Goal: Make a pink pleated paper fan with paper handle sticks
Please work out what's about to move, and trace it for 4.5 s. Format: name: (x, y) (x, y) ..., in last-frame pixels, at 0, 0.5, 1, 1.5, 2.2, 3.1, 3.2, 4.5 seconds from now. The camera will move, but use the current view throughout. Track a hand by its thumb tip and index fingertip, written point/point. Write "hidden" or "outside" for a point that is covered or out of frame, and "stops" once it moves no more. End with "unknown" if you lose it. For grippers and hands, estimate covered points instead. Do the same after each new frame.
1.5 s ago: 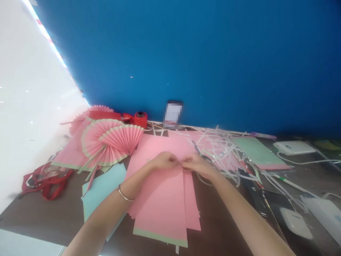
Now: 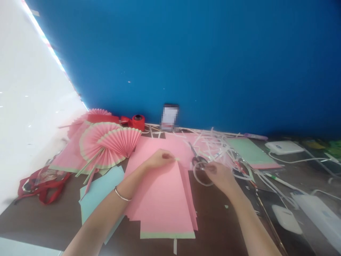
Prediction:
pink paper sheet with green edges: (166, 199) (168, 198) (172, 185) (173, 190) (171, 192) (173, 192) (172, 192) (175, 176)
white double-sided tape roll: (204, 176) (204, 176) (212, 180) (215, 178) stops
left hand: (176, 159)/(174, 162) (175, 160)/(175, 161) (168, 153)/(170, 155) (170, 153)/(172, 154) (170, 153)/(173, 155) (170, 153)/(172, 156) (170, 152)/(171, 156) (155, 138)/(153, 131)
right hand: (205, 168)/(205, 169) (207, 166)/(201, 168) (198, 160)/(201, 163) (181, 155)/(181, 150) (175, 153)/(174, 153) (175, 154)/(175, 155) (173, 157)/(173, 158) (194, 159)/(191, 158)

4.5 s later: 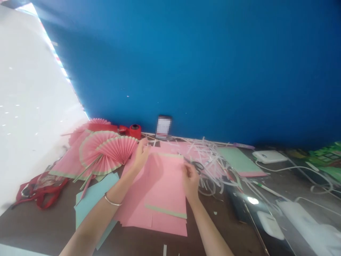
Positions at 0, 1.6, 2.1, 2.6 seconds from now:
pink paper sheet with green edges: (166, 182) (150, 158) (148, 168) (151, 166)
right hand: (183, 165)/(182, 165) (166, 174)/(167, 172) (158, 184)/(162, 168) (157, 188)/(155, 180)

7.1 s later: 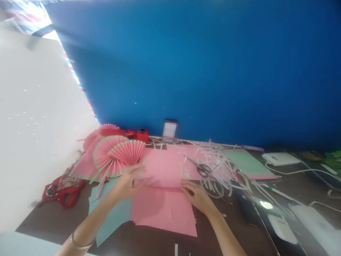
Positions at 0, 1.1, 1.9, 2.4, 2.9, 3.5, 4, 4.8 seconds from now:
left hand: (145, 183)/(149, 175) (141, 182)/(143, 182) (137, 179)/(138, 182) (138, 178)/(137, 182) (138, 179)/(139, 181) (141, 182)/(148, 178) (146, 181)/(148, 182) (145, 178)/(143, 181)
right hand: (183, 189)/(180, 189) (181, 190)/(182, 193) (182, 186)/(185, 190) (181, 183)/(184, 188) (180, 184)/(183, 187) (181, 183)/(182, 186) (172, 187)/(173, 189) (160, 182)/(163, 185)

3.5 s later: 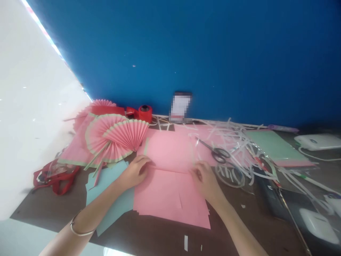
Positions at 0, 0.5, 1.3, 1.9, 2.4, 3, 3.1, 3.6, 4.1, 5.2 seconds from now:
left hand: (145, 167)/(153, 164) (150, 167)/(152, 167) (148, 164)/(147, 167) (147, 162)/(143, 166) (146, 162)/(141, 166) (145, 162)/(143, 162) (145, 163)/(147, 163) (148, 178)/(159, 169) (152, 181)/(160, 168) (156, 183)/(160, 169)
right hand: (192, 169)/(193, 172) (182, 174)/(182, 175) (167, 167)/(170, 171) (166, 167)/(172, 172) (165, 166)/(170, 171) (166, 167)/(166, 169) (166, 167)/(166, 169) (164, 166)/(169, 168) (155, 185)/(156, 167) (189, 180)/(188, 168)

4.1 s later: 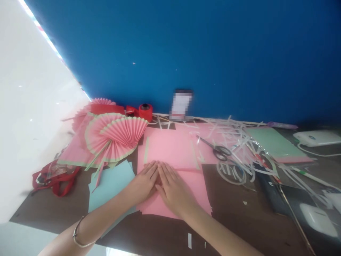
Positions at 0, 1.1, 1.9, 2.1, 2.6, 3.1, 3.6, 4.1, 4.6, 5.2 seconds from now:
right hand: (158, 184)/(158, 166) (192, 178)/(190, 167) (191, 166)/(195, 172) (190, 165)/(196, 173) (185, 174)/(185, 167) (170, 191)/(169, 170) (180, 187)/(175, 168) (196, 170)/(194, 166) (190, 165)/(198, 172) (180, 186)/(177, 168)

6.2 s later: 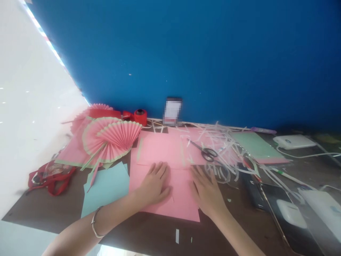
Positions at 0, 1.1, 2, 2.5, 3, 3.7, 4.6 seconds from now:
pink paper sheet with green edges: (161, 151) (161, 150) (164, 149) (163, 149) (163, 151) (164, 152) (169, 168)
left hand: (170, 187)/(170, 167) (141, 166)/(146, 166) (151, 156)/(149, 156) (141, 156)/(145, 157) (146, 159)/(147, 160) (150, 157)/(148, 156) (166, 153)/(164, 155)
right hand: (188, 181)/(187, 167) (178, 171)/(172, 169) (179, 161)/(178, 163) (183, 164)/(180, 167) (176, 164)/(180, 168) (182, 162)/(181, 164) (188, 152)/(189, 150)

